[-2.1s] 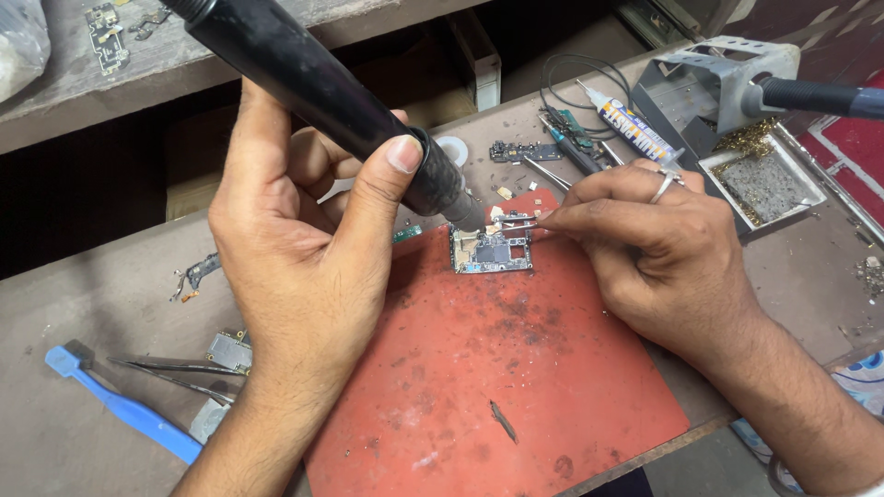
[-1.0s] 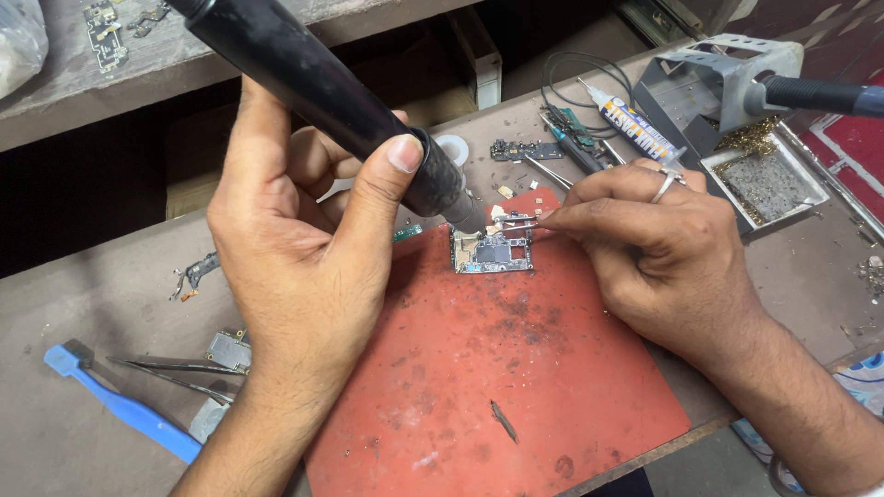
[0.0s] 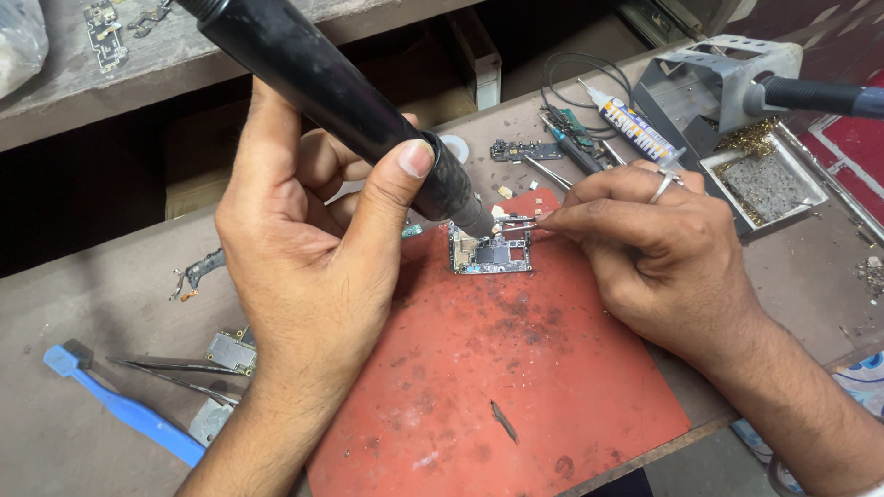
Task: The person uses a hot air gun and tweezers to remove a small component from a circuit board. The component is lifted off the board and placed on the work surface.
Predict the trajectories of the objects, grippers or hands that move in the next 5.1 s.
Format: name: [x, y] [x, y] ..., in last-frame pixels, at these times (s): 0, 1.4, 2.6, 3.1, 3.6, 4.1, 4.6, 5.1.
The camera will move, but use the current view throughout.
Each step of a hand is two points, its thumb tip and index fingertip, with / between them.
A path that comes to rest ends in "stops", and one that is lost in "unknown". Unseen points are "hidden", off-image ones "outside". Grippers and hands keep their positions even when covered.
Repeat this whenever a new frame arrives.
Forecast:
left hand: [413, 149]/[306, 32] [404, 139]/[295, 29] [407, 142]/[298, 29] [407, 145]/[293, 29] [409, 147]/[287, 26] [412, 156]/[302, 39] [413, 148]/[296, 25] [413, 144]/[299, 16]

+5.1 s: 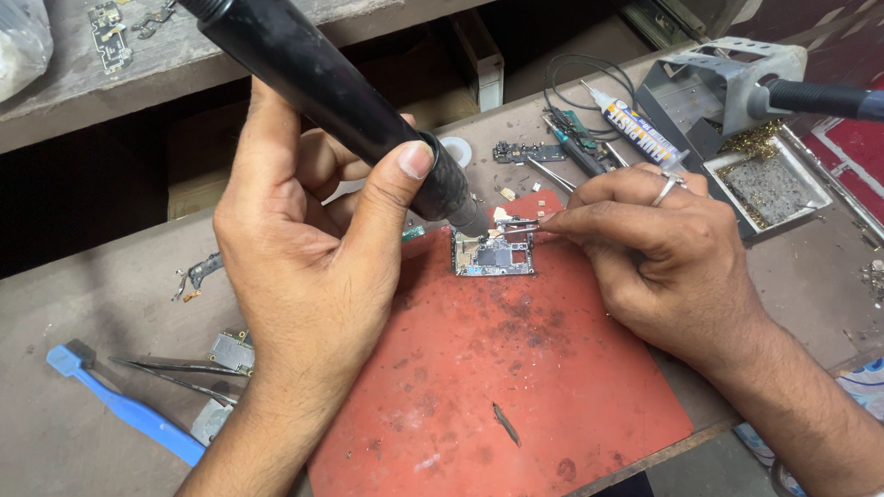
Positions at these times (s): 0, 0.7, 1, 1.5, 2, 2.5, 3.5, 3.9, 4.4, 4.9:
left hand: [418, 144]/[305, 14] [423, 150]/[304, 31] [409, 151]/[299, 37] [410, 142]/[298, 22] [413, 150]/[301, 31] [416, 141]/[303, 21] [409, 152]/[309, 39] [414, 147]/[300, 29] [412, 145]/[303, 27] [414, 144]/[306, 19]

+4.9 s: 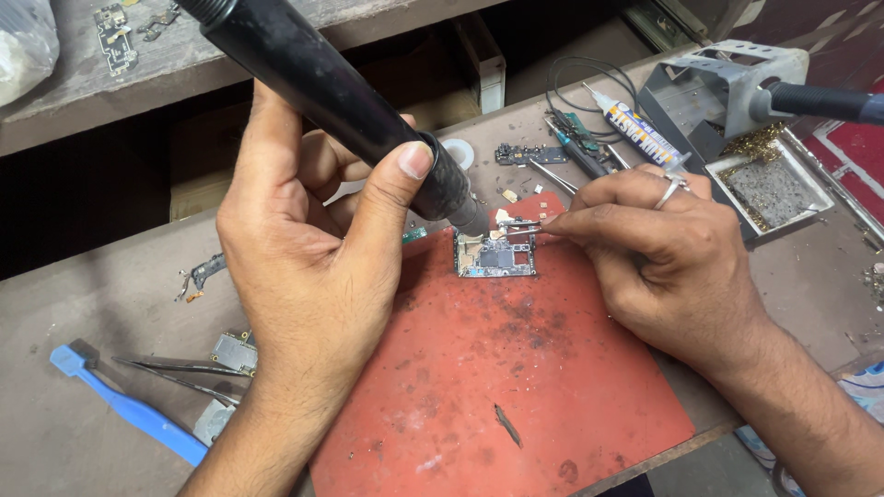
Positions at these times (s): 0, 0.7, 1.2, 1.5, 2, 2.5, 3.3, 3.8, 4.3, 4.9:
curved metal tweezers: [535, 228] [534, 229] [535, 224] [542, 216] stops
left hand: [415, 144]/[307, 19] [411, 146]/[305, 33] [406, 144]/[301, 35] [408, 141]/[301, 30] [410, 141]/[298, 30] [413, 147]/[303, 35] [411, 147]/[305, 34] [411, 146]/[304, 36] [411, 145]/[301, 37] [414, 136]/[308, 22]
right hand: [604, 239]/[559, 237] [604, 241]/[560, 238] [604, 238]/[567, 236] [603, 227]/[565, 217] [614, 229]/[570, 225] [606, 226]/[569, 221] stops

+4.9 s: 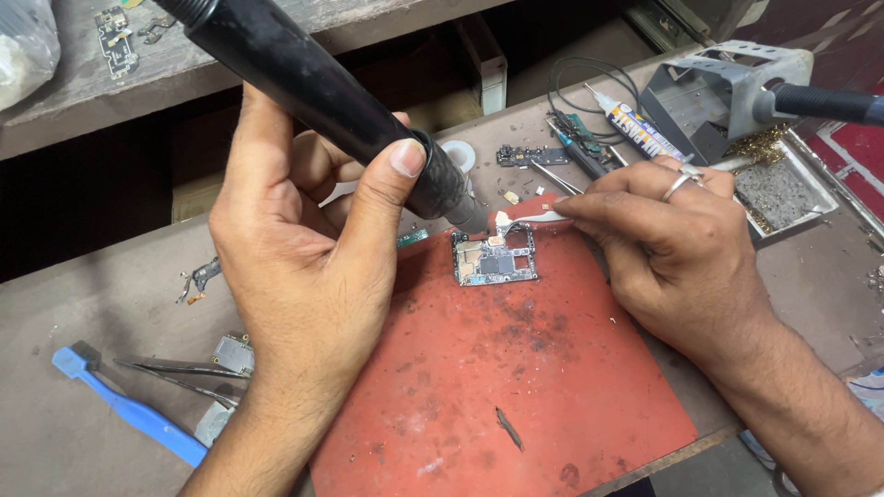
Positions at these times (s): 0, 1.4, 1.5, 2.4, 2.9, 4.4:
curved metal tweezers: [548, 217] [553, 212] [554, 210] [547, 223] [538, 228] [532, 231]
left hand: [411, 136]/[304, 22] [407, 143]/[306, 36] [405, 145]/[297, 34] [399, 143]/[291, 24] [403, 140]/[301, 27] [394, 130]/[272, 2]
right hand: [601, 225]/[569, 214] [591, 219]/[577, 209] [594, 218]/[578, 210] [576, 231]/[565, 221] [605, 233]/[552, 229] [602, 240]/[555, 236]

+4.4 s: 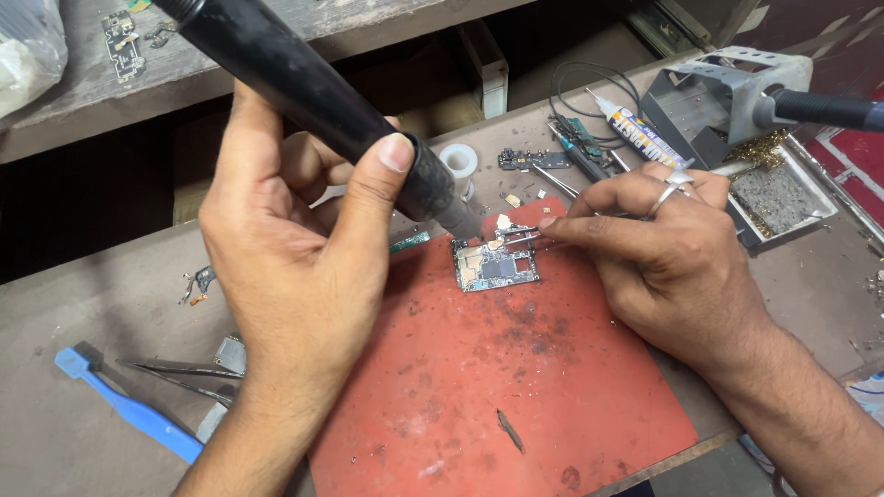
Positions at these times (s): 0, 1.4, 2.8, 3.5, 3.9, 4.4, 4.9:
black hot air gun: [322, 101] [346, 112] [335, 108] stops
left hand: [400, 134]/[283, 9] [411, 158]/[322, 53] [402, 151]/[301, 35] [400, 155]/[304, 42] [403, 155]/[299, 39] [403, 159]/[300, 43] [409, 152]/[302, 30]

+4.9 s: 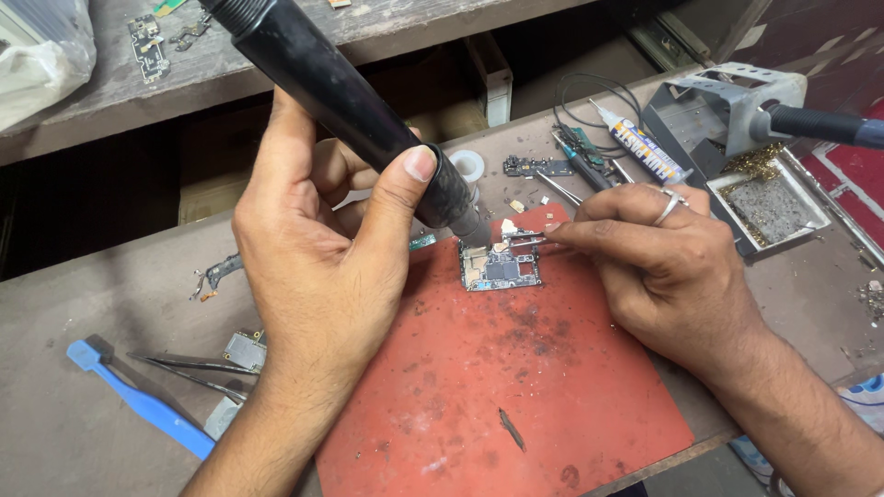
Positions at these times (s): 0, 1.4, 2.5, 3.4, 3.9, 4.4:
left hand: [422, 152]/[324, 34] [418, 158]/[330, 48] [424, 150]/[345, 42] [424, 158]/[342, 45] [427, 147]/[356, 39] [416, 168]/[339, 72]

